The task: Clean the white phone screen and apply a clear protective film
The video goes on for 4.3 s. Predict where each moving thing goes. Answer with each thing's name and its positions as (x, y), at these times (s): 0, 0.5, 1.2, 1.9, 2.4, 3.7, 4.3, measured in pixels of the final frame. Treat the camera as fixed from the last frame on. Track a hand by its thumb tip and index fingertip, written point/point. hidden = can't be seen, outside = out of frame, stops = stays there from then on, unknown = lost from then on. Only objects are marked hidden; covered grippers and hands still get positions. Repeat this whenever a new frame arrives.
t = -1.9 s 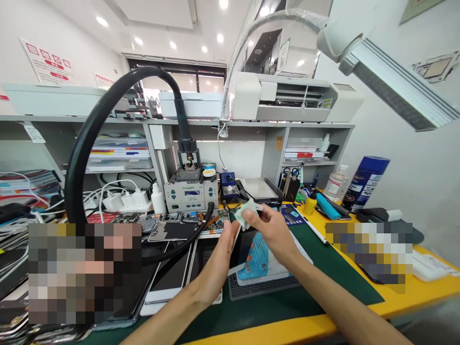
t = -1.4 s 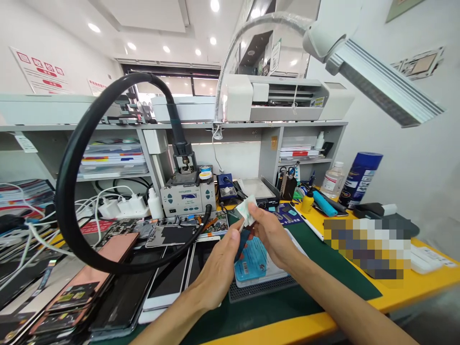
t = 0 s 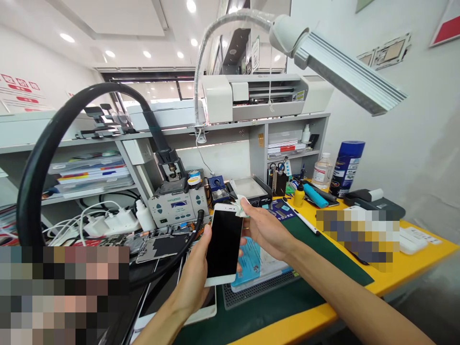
white smartphone: (224, 244) (222, 247) (216, 239) (211, 237) (205, 231) (191, 237) (189, 238)
small pale green cleaning cloth: (240, 206) (240, 206) (228, 220) (223, 231) (218, 246) (209, 257) (213, 248)
left hand: (214, 224)/(234, 226) (213, 224)/(234, 224) (202, 220)/(221, 220) (196, 219)/(214, 218) (190, 218)/(212, 214) (161, 217)/(191, 217) (159, 217)/(186, 220)
right hand: (242, 200)/(232, 222) (239, 202)/(228, 221) (226, 218)/(226, 227) (216, 233)/(227, 245) (212, 244)/(224, 267) (200, 264)/(213, 254) (205, 248)/(215, 258)

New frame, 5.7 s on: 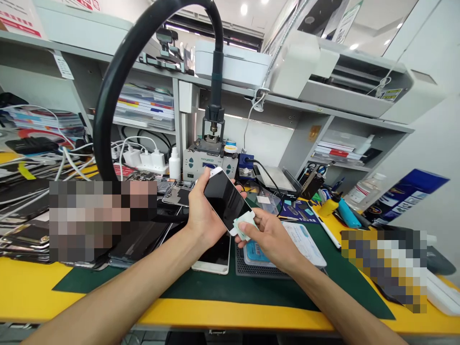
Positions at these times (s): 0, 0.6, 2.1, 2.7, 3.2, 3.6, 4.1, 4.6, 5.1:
white smartphone: (228, 200) (228, 200) (228, 198) (227, 199) (227, 199) (227, 202) (232, 206) (258, 198) (283, 234)
small pale green cleaning cloth: (244, 224) (253, 219) (253, 226) (238, 231) (242, 224) (255, 224) (253, 223) (282, 196) (301, 215)
left hand: (210, 168)/(232, 180) (209, 167)/(232, 178) (208, 168)/(233, 178) (206, 168)/(228, 179) (209, 169)/(230, 178) (205, 170)/(235, 180) (215, 171)/(244, 183) (237, 180)/(252, 185) (241, 191)/(238, 193)
right hand: (238, 223)/(241, 224) (249, 211)/(241, 224) (246, 219)/(241, 227) (233, 230)/(238, 219) (238, 224)/(240, 224) (252, 218)/(241, 235) (252, 220)/(248, 237) (274, 192)/(269, 201) (293, 218)/(308, 226)

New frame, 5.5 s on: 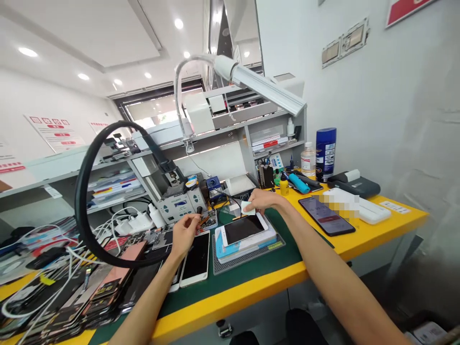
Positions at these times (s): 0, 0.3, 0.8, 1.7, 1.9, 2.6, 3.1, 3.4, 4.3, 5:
small pale green cleaning cloth: (247, 207) (250, 191) (253, 189) (266, 208) stops
clear screen protector: hidden hidden hidden hidden hidden hidden hidden (223, 185) (197, 205) (184, 207)
clear backing sheet with white tab: hidden hidden hidden hidden hidden hidden hidden hidden (203, 199) (229, 210)
left hand: (200, 216)/(200, 217) (198, 219)/(197, 222) (205, 219)/(202, 221) (202, 210)/(203, 213) (198, 210)/(201, 213) (189, 212)/(193, 213) (189, 212)/(194, 215) (190, 212)/(195, 214) (201, 219)/(185, 199) (191, 214)/(170, 198)
right hand: (245, 214)/(254, 211) (245, 196)/(251, 198) (248, 192)/(248, 193) (248, 191)/(251, 191) (235, 188)/(239, 186) (226, 198)/(224, 192) (228, 197)/(226, 191) (227, 187)/(225, 181) (201, 189)/(207, 197) (235, 210)/(242, 210)

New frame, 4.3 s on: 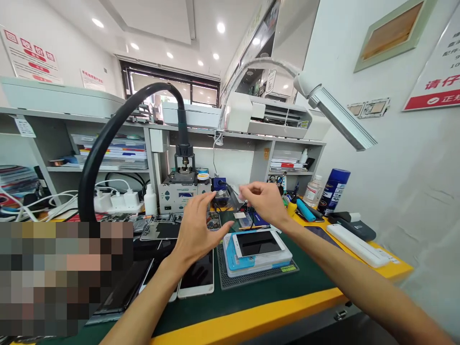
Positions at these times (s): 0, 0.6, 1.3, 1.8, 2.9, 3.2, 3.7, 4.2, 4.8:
clear screen protector: (229, 203) (212, 201) (218, 204) (219, 204) (221, 205) (222, 206) (229, 211) (247, 225) (248, 229)
clear backing sheet with white tab: (234, 198) (240, 218) (242, 212) hidden (241, 213) stops
left hand: (227, 220)/(218, 192) (218, 211)/(200, 187) (223, 214)/(207, 190) (223, 215)/(208, 191) (224, 215)/(210, 193) (225, 217)/(212, 193) (230, 225)/(221, 197) (237, 238)/(235, 207) (240, 242)/(237, 209)
right hand: (240, 188)/(240, 198) (247, 220)/(255, 222) (256, 200)/(257, 202) unknown

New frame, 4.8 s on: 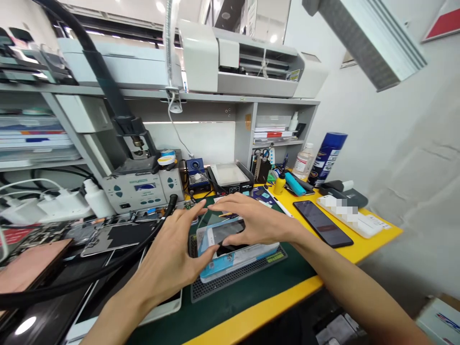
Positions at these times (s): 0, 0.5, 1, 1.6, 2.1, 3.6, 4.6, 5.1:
clear screen protector: (221, 226) (233, 225) (238, 229) (238, 233) (237, 234) (228, 237) stops
left hand: (213, 243)/(207, 201) (214, 243)/(204, 203) (216, 247)/(211, 210) (219, 254)/(214, 216) (223, 255)/(216, 218) (212, 259)/(208, 217) stops
right hand: (228, 244)/(208, 209) (247, 238)/(225, 203) (264, 243)/(239, 209) (267, 243)/(246, 215) (267, 243)/(248, 216) (259, 245)/(239, 215) (262, 245)/(247, 218) (263, 245)/(250, 221)

